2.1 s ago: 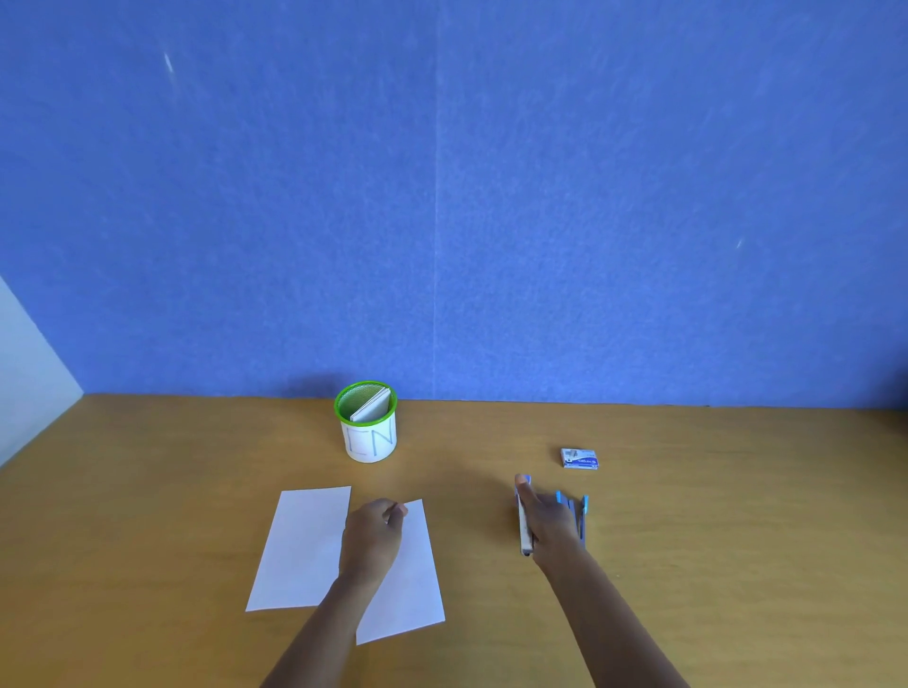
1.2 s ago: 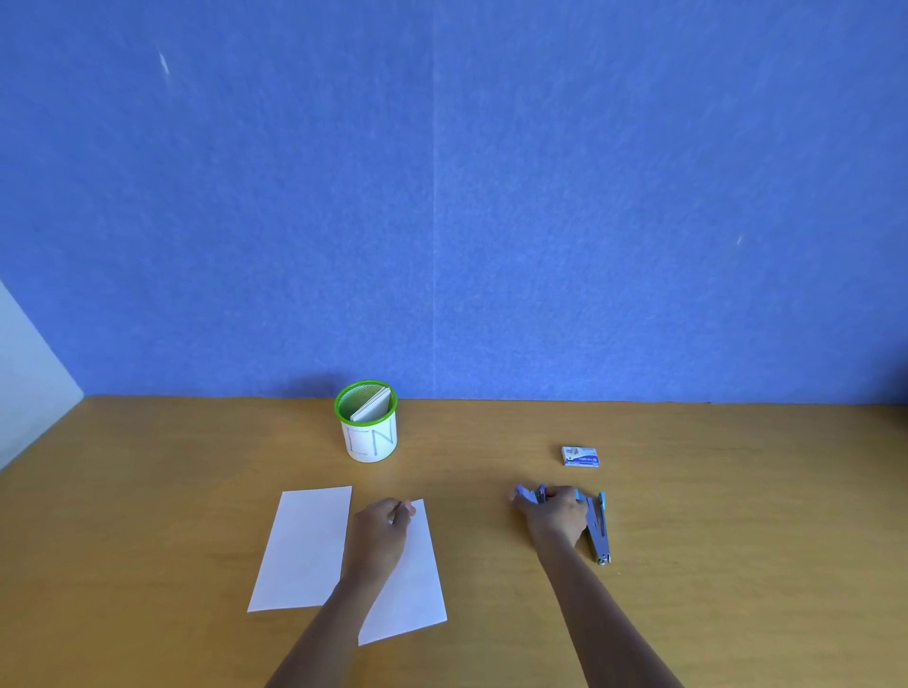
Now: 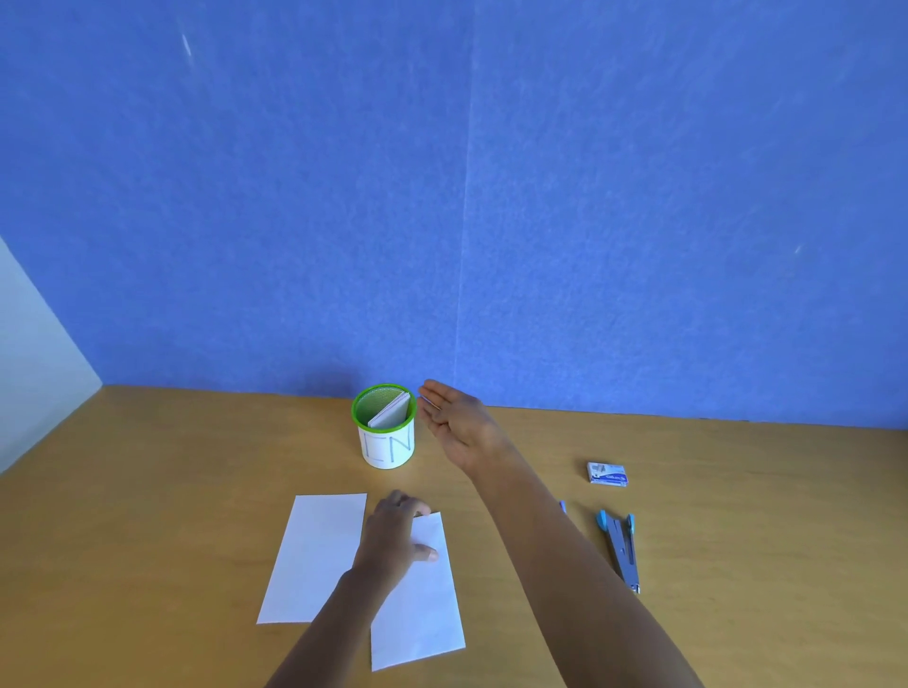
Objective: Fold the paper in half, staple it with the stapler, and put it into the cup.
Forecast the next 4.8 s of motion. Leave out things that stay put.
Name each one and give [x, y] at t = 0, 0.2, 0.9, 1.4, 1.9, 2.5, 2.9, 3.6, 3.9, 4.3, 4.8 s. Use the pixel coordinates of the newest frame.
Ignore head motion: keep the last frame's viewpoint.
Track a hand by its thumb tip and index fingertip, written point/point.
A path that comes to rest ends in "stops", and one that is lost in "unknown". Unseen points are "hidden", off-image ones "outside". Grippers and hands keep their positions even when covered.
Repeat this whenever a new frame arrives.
white paper sheet: [416, 593] [416, 593] [421, 593] [448, 478] [481, 464] [465, 441] [465, 434] [496, 458] stops
left hand: [435, 552]/[427, 509] [439, 552]/[428, 505] [439, 550]/[430, 519] [433, 447]/[419, 448] [450, 453]/[451, 444] [456, 435]/[483, 432] [457, 431]/[472, 425] [476, 426]/[485, 415] stops
right hand: [438, 421]/[430, 391] [427, 423]/[413, 387] [387, 372]/[380, 350] [486, 401]/[481, 404] [516, 462]/[517, 439] [462, 486]/[469, 428] [463, 483]/[468, 425] [529, 429]/[519, 415] [530, 429]/[523, 415] [531, 428]/[522, 416] [536, 424]/[526, 430]

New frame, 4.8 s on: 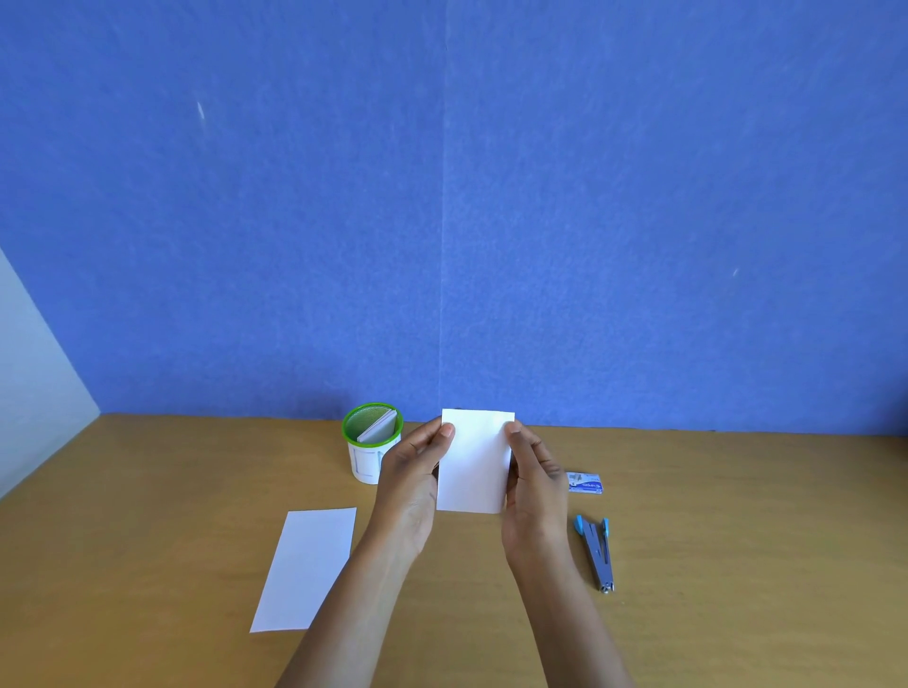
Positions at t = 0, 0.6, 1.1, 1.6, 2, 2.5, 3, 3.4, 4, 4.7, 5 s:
white paper sheet: [474, 461] [474, 469] [464, 493] [449, 460] [436, 453] [463, 413] [470, 448] [463, 455] [466, 452] [452, 446] [447, 449]
left hand: [455, 433]/[460, 422] [457, 423]/[460, 408] [467, 426]/[478, 424] [434, 399]/[443, 397] [420, 391]/[428, 387] [482, 432]/[491, 422] [454, 419]/[465, 414] [447, 410]/[455, 414] [445, 404]/[453, 399] [413, 436]/[433, 440] [410, 431]/[421, 451]
right hand: [506, 425]/[497, 430] [505, 429]/[496, 428] [477, 435]/[467, 434] [472, 478]/[465, 483] [508, 466]/[494, 470] [491, 430]/[488, 413] [481, 416]/[481, 409] [493, 431]/[487, 428] [486, 423]/[477, 413] [521, 522]/[549, 500] [537, 544]/[551, 515]

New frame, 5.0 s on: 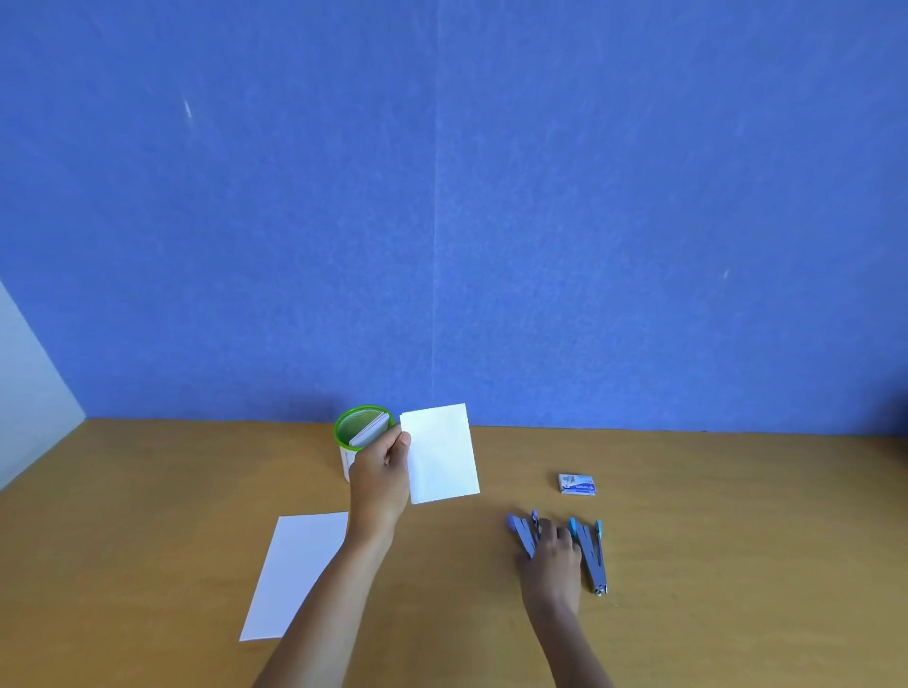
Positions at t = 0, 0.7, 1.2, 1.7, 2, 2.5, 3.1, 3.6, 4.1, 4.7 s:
white paper sheet: [440, 452] [449, 453] [457, 458] [456, 452] [456, 453] [449, 476] [444, 484] [434, 450] [443, 475] [472, 410]
purple-tipped metal stapler: [528, 539] [529, 488] [511, 480] [505, 481] [503, 487] [506, 484] [494, 486] hidden [492, 483] hidden
left hand: [402, 435]/[413, 455] [413, 429]/[431, 434] [422, 431]/[428, 414] [418, 424]/[421, 403] [419, 427]/[432, 412] [476, 423]/[469, 421] [465, 420]/[463, 428] [462, 392]/[455, 399] [481, 414]/[474, 411] [441, 419]/[445, 417]
right hand: [530, 547]/[545, 518] [492, 450]/[493, 461] [473, 447]/[493, 465] [479, 438]/[478, 442] [480, 438]/[484, 445] [467, 441]/[478, 459] [464, 447]/[468, 458] [485, 441]/[483, 452] [469, 438]/[483, 458] [495, 434]/[497, 440]

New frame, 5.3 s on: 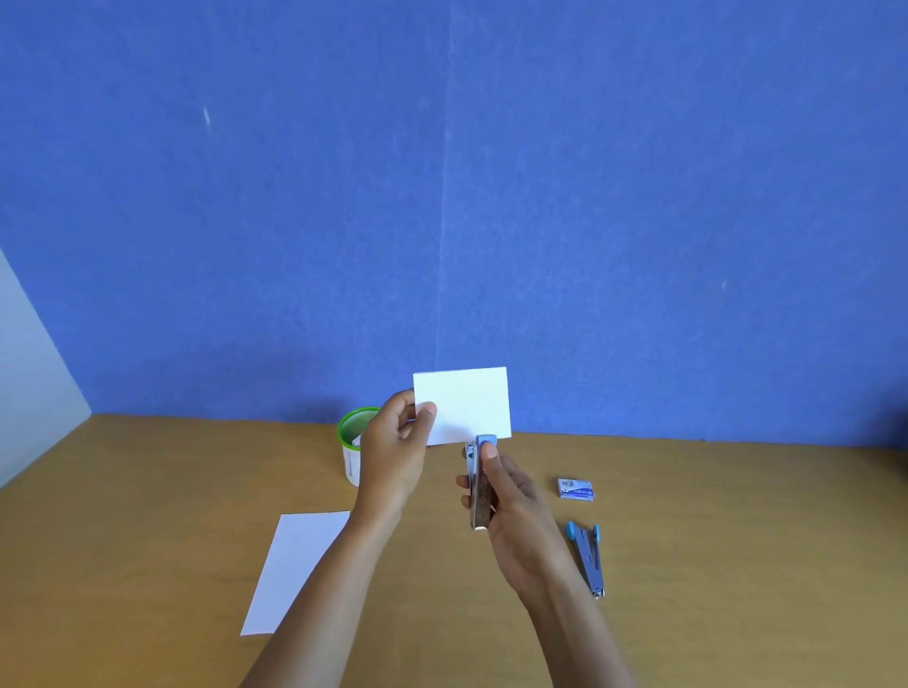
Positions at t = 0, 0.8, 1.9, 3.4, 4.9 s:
white paper sheet: [463, 406] [486, 409] [481, 410] [439, 418] [471, 429]
purple-tipped metal stapler: [480, 482] [490, 460] [485, 466] [539, 527] [538, 530]
left hand: [430, 403]/[437, 395] [452, 413]/[460, 412] [487, 421]/[477, 410] [432, 419]/[422, 406] [412, 396]/[423, 444]
right hand: [481, 446]/[456, 456] [482, 430]/[471, 432] [472, 427]/[467, 452] [530, 527]/[546, 515] [499, 410]/[488, 411]

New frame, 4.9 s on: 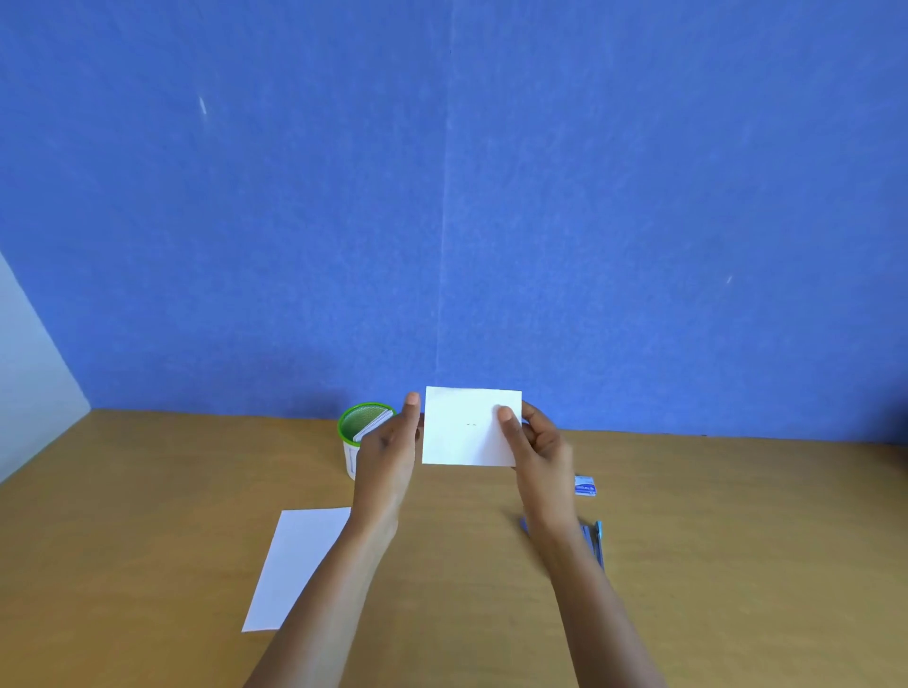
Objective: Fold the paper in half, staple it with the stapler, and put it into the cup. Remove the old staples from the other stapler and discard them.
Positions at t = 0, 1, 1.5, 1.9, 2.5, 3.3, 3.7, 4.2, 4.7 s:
white paper sheet: [472, 426] [415, 403] [354, 386] [363, 400] [373, 403] [372, 404] [368, 421] stops
left hand: [413, 392]/[424, 441] [379, 402]/[377, 379] [328, 380]/[337, 368] [337, 398]/[352, 388] [350, 407]/[361, 385] [347, 416]/[355, 419] [368, 423]/[367, 413] [375, 456]/[367, 438] [388, 485]/[385, 468]
right hand: [501, 407]/[490, 408] [496, 447]/[494, 427] [483, 535]/[480, 510] [481, 540]/[482, 514] [482, 539]/[484, 512] [484, 540]/[484, 516] [486, 541]/[483, 519] [560, 533]/[567, 512] [585, 557]/[596, 529]

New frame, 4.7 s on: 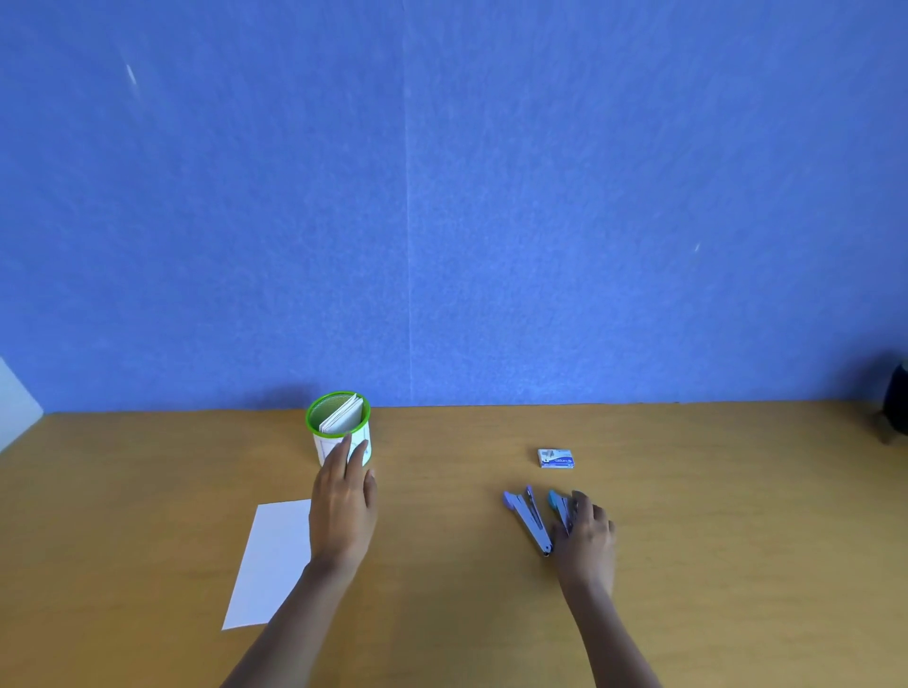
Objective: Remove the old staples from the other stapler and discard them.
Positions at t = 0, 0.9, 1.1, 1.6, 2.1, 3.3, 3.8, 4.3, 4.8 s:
teal-tipped metal stapler: [563, 514] [456, 466] [450, 470] [478, 458] [507, 457] [443, 498] [431, 496] [436, 493] [439, 491]
left hand: [365, 473]/[361, 455] [442, 439]/[447, 438] [443, 441]/[449, 437] [474, 445]/[472, 434] [475, 477]/[482, 452] [460, 442]/[472, 455] [440, 441]/[459, 456] [448, 438]/[469, 447] [454, 437]/[473, 449]
right hand: [565, 528]/[574, 500] [446, 472]/[461, 426] [459, 446]/[458, 425] [509, 431]/[483, 430] [552, 415]/[540, 406] [466, 427]/[461, 420] [449, 452]/[455, 458] [462, 431]/[451, 420] [471, 430]/[461, 403]

